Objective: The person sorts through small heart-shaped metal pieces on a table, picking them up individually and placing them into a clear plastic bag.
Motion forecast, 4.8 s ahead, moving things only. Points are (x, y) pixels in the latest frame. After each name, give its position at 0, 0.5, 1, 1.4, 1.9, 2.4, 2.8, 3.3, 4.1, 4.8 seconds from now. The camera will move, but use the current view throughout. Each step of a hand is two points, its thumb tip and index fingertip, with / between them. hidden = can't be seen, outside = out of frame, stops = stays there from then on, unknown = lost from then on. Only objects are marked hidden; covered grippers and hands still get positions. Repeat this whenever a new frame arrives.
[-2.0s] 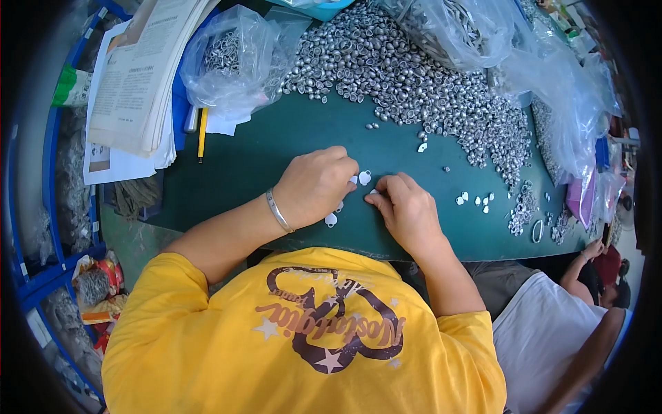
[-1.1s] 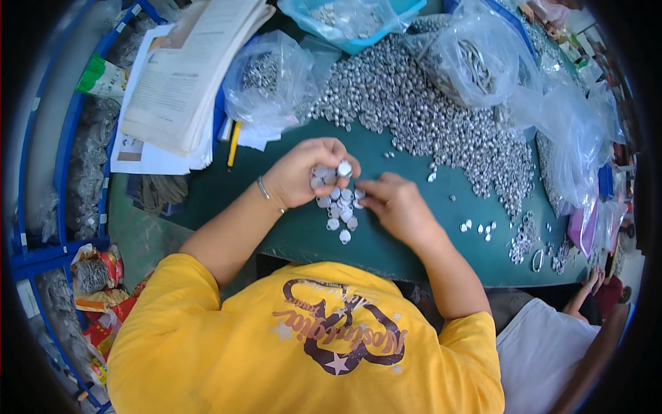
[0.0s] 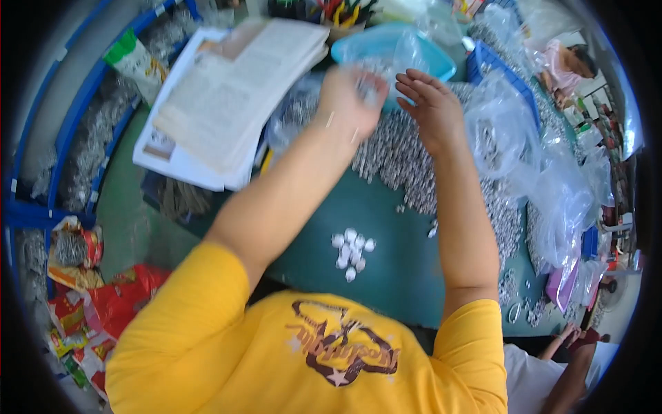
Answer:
left hand: (353, 65)/(361, 62) (354, 233)/(357, 222) (340, 217)/(341, 210) (352, 236)/(352, 222) (355, 238)/(354, 234) (356, 232)/(353, 229) (325, 244)/(328, 235) (318, 239)/(321, 232) (318, 232)/(313, 231) (316, 255)/(319, 248)
right hand: (416, 81)/(407, 73) (375, 252)/(379, 243) (393, 228)/(390, 222) (380, 226)/(369, 222) (382, 231)/(382, 222) (386, 234)/(385, 228) (355, 242)/(361, 237) (343, 254)/(347, 245) (347, 262)/(352, 255) (349, 266)/(348, 255)

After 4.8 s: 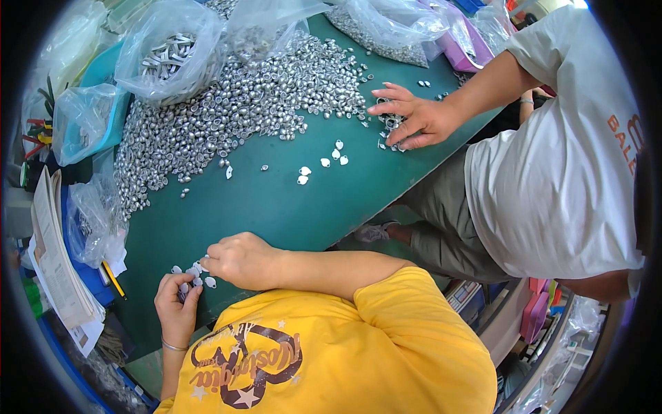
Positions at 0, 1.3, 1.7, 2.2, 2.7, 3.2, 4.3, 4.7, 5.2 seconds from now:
bunch of round silver tags: (194, 276) (194, 276) (194, 276) (194, 276) (194, 276) (193, 277) (194, 280) (202, 291) (176, 271)
left hand: (196, 287)/(189, 282) (204, 287)/(194, 283) (172, 275)/(170, 268) (192, 271)/(183, 263) (176, 273)/(174, 271) (190, 277)/(180, 271) (198, 285)/(194, 279) (217, 287)/(209, 283) (185, 231)/(190, 223)
right hand: (217, 271)/(207, 265) (390, 145)/(390, 126) (238, 242)/(232, 237) (229, 245)/(225, 243) (214, 252)/(212, 244) (209, 267)/(206, 261) (206, 265)/(202, 259) (203, 228)/(203, 225) (183, 265)/(171, 262)

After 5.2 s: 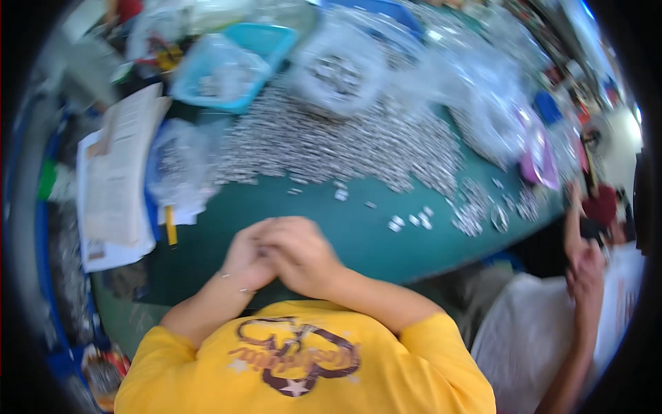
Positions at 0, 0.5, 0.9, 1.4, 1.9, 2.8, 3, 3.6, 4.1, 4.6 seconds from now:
clear plastic bag of round metal tags: (219, 70) (219, 70) (219, 70) (226, 72) (221, 81) (320, 49) (382, 38) (400, 95) stops
bunch of round silver tags: (263, 252) (210, 88) hidden hidden hidden hidden hidden hidden hidden hidden
left hand: (274, 222)/(281, 218) (199, 64)/(208, 74) (184, 47)/(168, 40) (190, 82)/(185, 78) (206, 70)/(201, 74) outside unknown
right hand: (271, 250)/(266, 243) (380, 242)/(379, 241) (383, 244)/(384, 241) (385, 220)/(385, 215) (226, 85)/(242, 84) outside outside (467, 131)/(463, 127) (424, 223)/(428, 214) (416, 227)/(417, 218)

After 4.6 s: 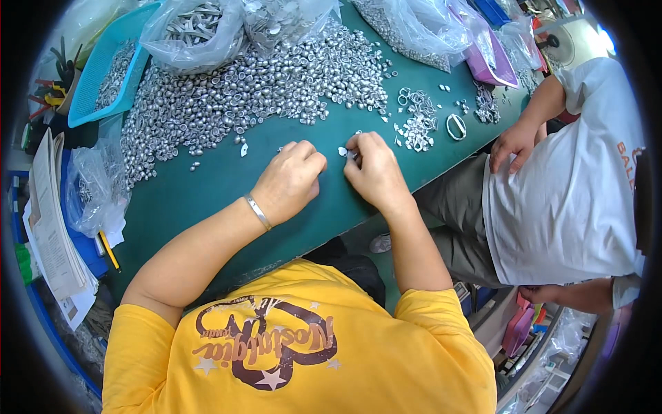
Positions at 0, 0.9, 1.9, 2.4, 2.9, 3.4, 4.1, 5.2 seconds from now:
small group of silver hearts: (349, 153) (326, 178) (326, 182) (326, 179) (333, 175) (341, 169) stops
left hand: (311, 174)/(319, 169) (305, 171)/(314, 155) (307, 172)/(314, 160) (315, 192)/(323, 166) (224, 139)/(224, 134) (327, 150)/(337, 139) (353, 198)/(348, 193) (346, 192)/(344, 192)
right hand: (355, 158)/(353, 147) (336, 178)/(326, 162) (373, 134)/(376, 127) (375, 146)/(377, 130) (331, 175)/(330, 166) (495, 258)/(499, 256) outside outside

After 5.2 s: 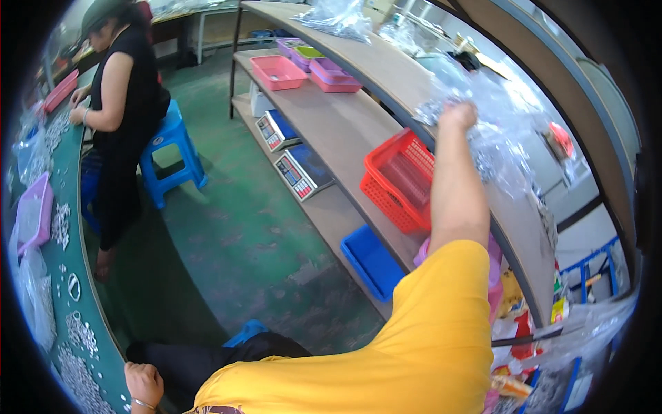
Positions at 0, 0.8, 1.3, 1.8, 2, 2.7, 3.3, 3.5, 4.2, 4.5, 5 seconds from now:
clear plastic bag for heart-shaped pieces: (450, 103) (446, 106) (388, 102) (71, 353) (91, 387) hidden hidden hidden hidden hidden hidden
pile of heart-shaped metal pieces: hidden (431, 115) (381, 123) (175, 250) (151, 338) outside outside outside outside outside outside
left hand: (154, 373)/(153, 377) (155, 372)/(155, 375) (158, 371)/(157, 373) (116, 346)/(120, 317) (100, 393)/(101, 361) outside outside outside unknown
right hand: (467, 102)/(464, 98) (454, 103)/(447, 101) (426, 104)/(411, 100) (177, 192)/(157, 196) (111, 299)/(107, 312) outside outside outside outside unknown

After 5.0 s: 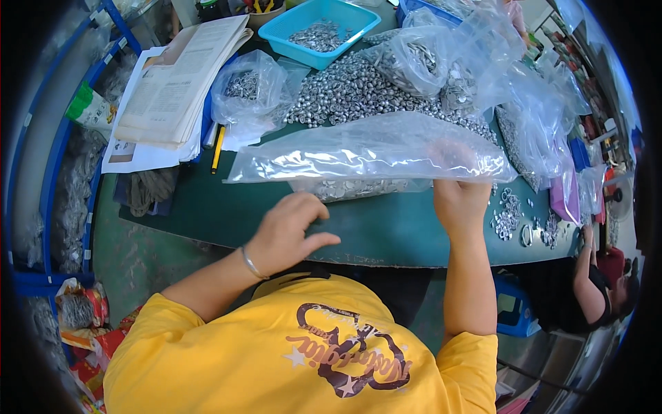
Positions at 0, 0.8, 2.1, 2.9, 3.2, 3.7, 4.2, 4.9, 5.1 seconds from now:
clear plastic bag for heart-shaped pieces: (372, 153) (479, 141) (510, 276) (443, 314) (390, 289) (396, 289) stops
pile of heart-shaped metal pieces: (352, 188) (352, 188) (352, 188) (352, 188) (352, 188) (345, 176) (351, 182) (351, 188) (351, 188)
left hand: (332, 235)/(320, 219) (354, 231)/(353, 184) (475, 297)/(498, 258) (395, 316)/(396, 311) (342, 304)/(340, 297) (353, 297)/(351, 288) (357, 296)/(363, 283) (365, 298)/(378, 273) (353, 303)/(368, 285)
right hand: (431, 156)/(431, 148) (520, 142)/(512, 144) (539, 305)/(538, 278) (430, 338)/(441, 329) (426, 262)/(427, 253) (388, 220)/(387, 203) (396, 230)/(390, 213) (398, 186)/(398, 183) (421, 183)/(413, 185)

